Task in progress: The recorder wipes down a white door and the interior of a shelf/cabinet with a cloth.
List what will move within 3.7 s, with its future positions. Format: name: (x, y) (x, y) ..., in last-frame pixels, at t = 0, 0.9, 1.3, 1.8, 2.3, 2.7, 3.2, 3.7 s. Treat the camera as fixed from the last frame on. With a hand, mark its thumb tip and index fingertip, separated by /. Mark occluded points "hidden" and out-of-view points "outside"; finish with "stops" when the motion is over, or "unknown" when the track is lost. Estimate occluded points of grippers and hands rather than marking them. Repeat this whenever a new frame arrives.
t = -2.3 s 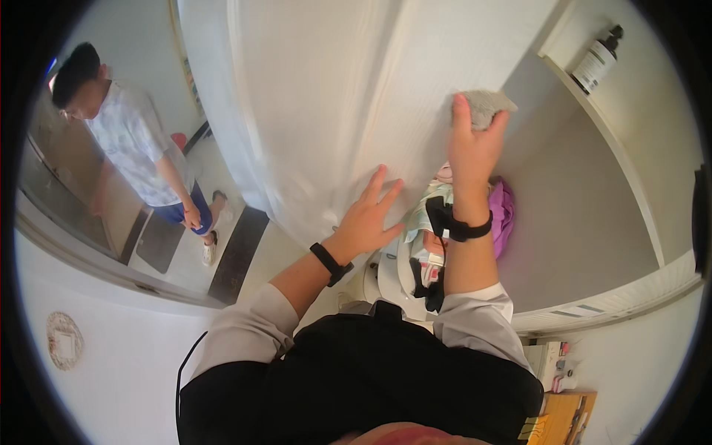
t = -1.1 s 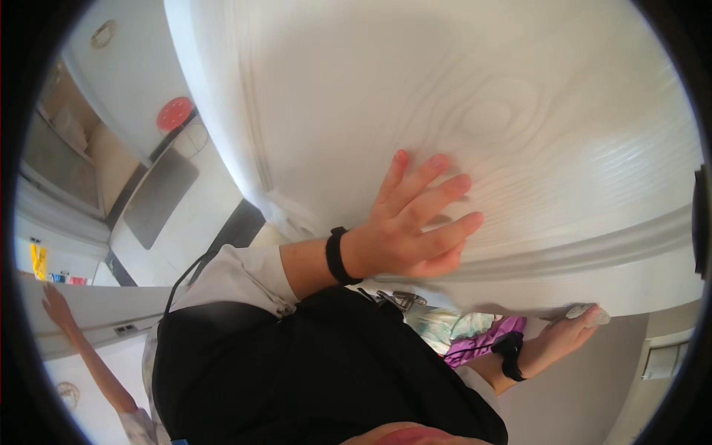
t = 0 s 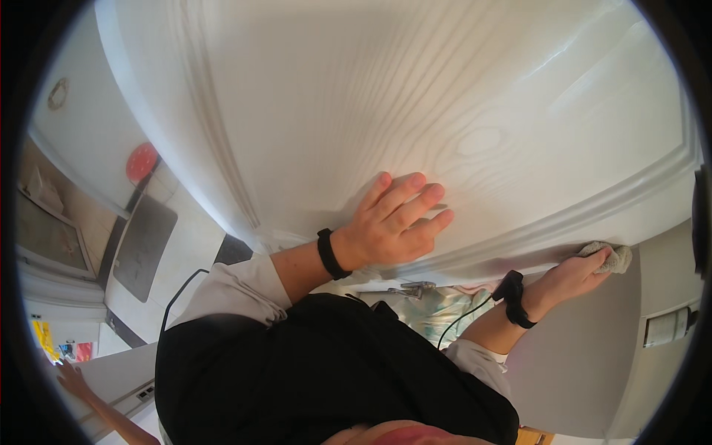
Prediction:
gray cleaning cloth: (606, 257) (602, 232) (515, 245) (538, 241) (346, 179) (499, 60) (379, 164) (289, 76)
white paneled door: (423, 139) (471, 286) (480, 202) (462, 275) (338, 178) (86, 262) (165, 196) (242, 215)
left hand: (424, 225)/(445, 216) (421, 215)/(441, 204) (420, 212)/(435, 195) (406, 233)/(431, 211) (248, 166)/(225, 129) (233, 179)/(215, 132) (237, 183)/(225, 135) (247, 186)/(224, 133)
right hand: (610, 249)/(619, 242) (589, 228)/(621, 222) (479, 240)/(528, 232) (511, 245)/(557, 233) (318, 204)/(320, 171) (427, 35)/(493, 21) (344, 173)/(351, 139) (287, 115)/(266, 64)

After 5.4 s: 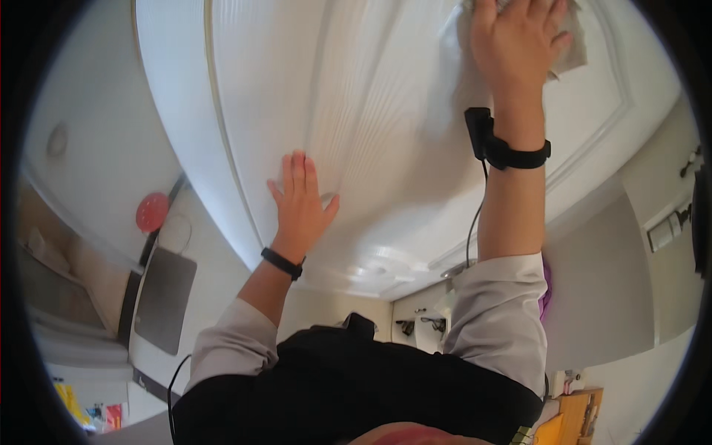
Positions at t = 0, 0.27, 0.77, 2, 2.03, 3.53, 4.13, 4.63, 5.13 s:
gray cleaning cloth: (542, 31) (449, 71) (348, 218) hidden hidden hidden hidden hidden hidden
white paneled door: (406, 156) (382, 188) (399, 181) (459, 279) (459, 279) (362, 438) outside outside outside
left hand: (335, 199)/(307, 157) (330, 199)/(308, 153) (278, 257)/(278, 252) (373, 317)/(365, 312) (366, 331)/(358, 325) outside outside outside outside
right hand: (493, 1)/outside (396, 70)/(436, 40) (348, 231)/(335, 218) (531, 254)/(537, 241) (528, 257)/(533, 244) unknown

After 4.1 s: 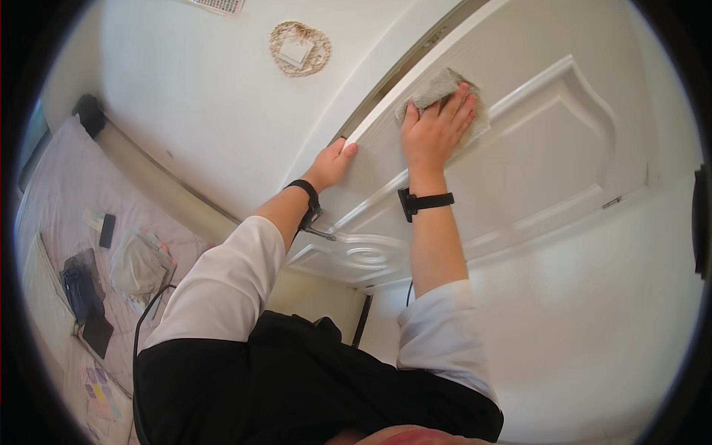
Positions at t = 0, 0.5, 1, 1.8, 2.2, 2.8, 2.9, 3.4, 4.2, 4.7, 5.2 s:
gray cleaning cloth: (442, 100) (561, 34) (441, 65) (364, 166) (504, 79) (393, 138) (356, 175) (448, 174) (487, 129) (393, 188) (490, 214)
white paneled door: (467, 184) (460, 187) (461, 191) (456, 187) (448, 198) (456, 192) (458, 188) (461, 176) (456, 154) (469, 156) (466, 159)
left hand: (351, 144)/(346, 153) (349, 145)/(344, 156) (352, 140)/(346, 149) (344, 135)/(347, 145) (343, 140)/(345, 146) (341, 142)/(340, 151) (343, 144)/(339, 152) (345, 151)/(338, 155) (354, 144)/(343, 146) (340, 135)/(343, 137) (311, 92)/(316, 93)
right hand: (413, 99)/(444, 86) (539, 3)/(577, 12) (424, 67)/(451, 39) (352, 175)/(360, 158) (490, 54)/(517, 35) (376, 144)/(388, 127) (358, 187)/(361, 172) (444, 174)/(454, 168) (470, 130)/(492, 127) (386, 198)/(394, 188) (485, 216)/(498, 212)

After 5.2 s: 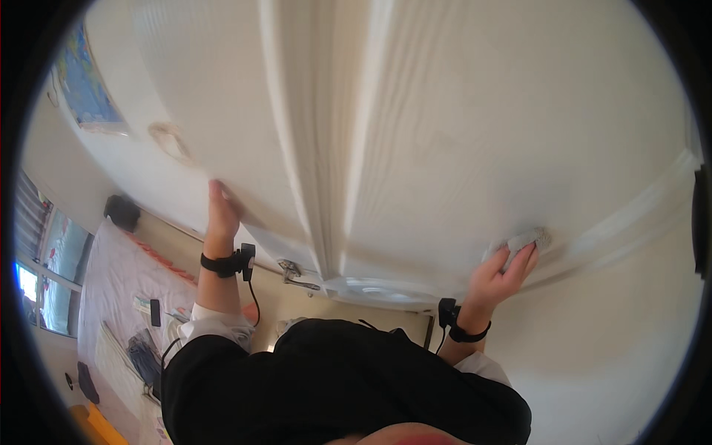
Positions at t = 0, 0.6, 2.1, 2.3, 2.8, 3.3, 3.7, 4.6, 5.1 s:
gray cleaning cloth: (518, 245) (425, 221) outside (301, 73) hidden hidden hidden hidden hidden
white paneled door: (434, 178) (411, 180) (342, 161) (324, 214) (284, 194) (252, 191) (256, 178) (287, 189) (277, 180)
left hand: (206, 179)/(229, 164) (238, 167)/(254, 170) (288, 183)/(299, 179) (281, 191)/(287, 178) (289, 187)/(288, 185) stops
right hand: (509, 250)/(531, 238) (406, 238)/(421, 213) (427, 36)/outside (286, 101)/(316, 43) unknown

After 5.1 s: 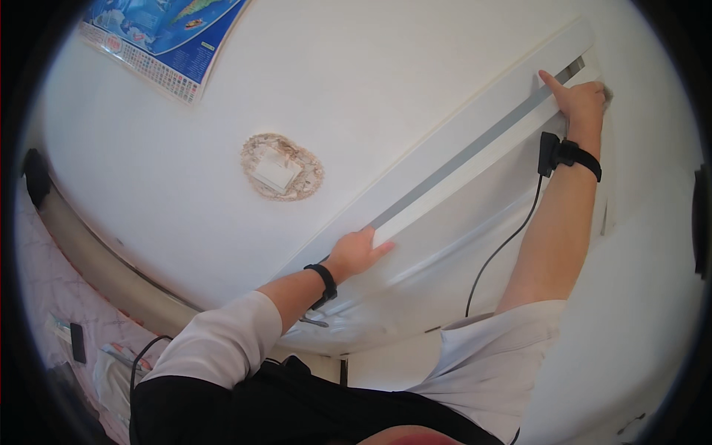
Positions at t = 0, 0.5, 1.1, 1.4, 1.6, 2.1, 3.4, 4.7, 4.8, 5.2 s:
gray cleaning cloth: (605, 96) (606, 100) (628, 132) hidden hidden hidden hidden (574, 228) (554, 243) (485, 299)
white paneled door: (467, 250) (470, 264) (480, 302) (489, 344) (482, 357) (481, 375) (463, 331) (470, 344) stops
left hand: (390, 245)/(368, 243) (387, 251)/(363, 250) (392, 286)/(366, 282) (402, 316)/(374, 310) (406, 328)/(376, 322) (410, 347)/(380, 336) (396, 310)/(365, 303) (398, 312)/(369, 306) (398, 312)/(368, 304) (405, 324)/(374, 315)
right hand: (540, 73)/(597, 91) (539, 80)/(596, 89) (559, 110)/(616, 113) (601, 161)/(651, 162) (597, 196)/(646, 191) (619, 224)/(650, 224) unknown

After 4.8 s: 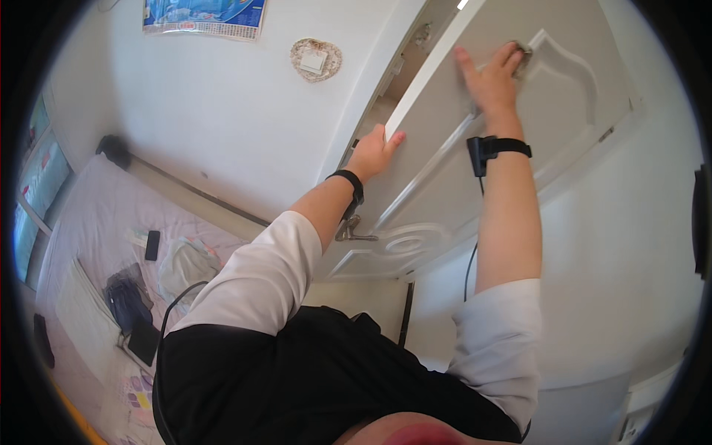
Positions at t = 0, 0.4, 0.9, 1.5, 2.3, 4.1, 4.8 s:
gray cleaning cloth: (518, 56) (478, 120) (475, 207) (461, 326) (504, 356) hidden (458, 311)
white paneled door: (473, 172) (480, 182) (483, 196) (490, 273) (501, 302) (476, 321) (458, 250)
left hand: (402, 135)/(384, 140) (408, 146)/(389, 147) (426, 230)/(411, 209) (385, 326)/(398, 305) (389, 345)/(393, 339) (384, 330)/(389, 324) (378, 311)/(395, 303)
right hand: (454, 50)/(516, 46) (418, 124)/(475, 115) (452, 205)/(480, 200) (469, 308)/(488, 320) (483, 330)/(511, 348) (563, 328)/(606, 331) (420, 310)/(456, 308)

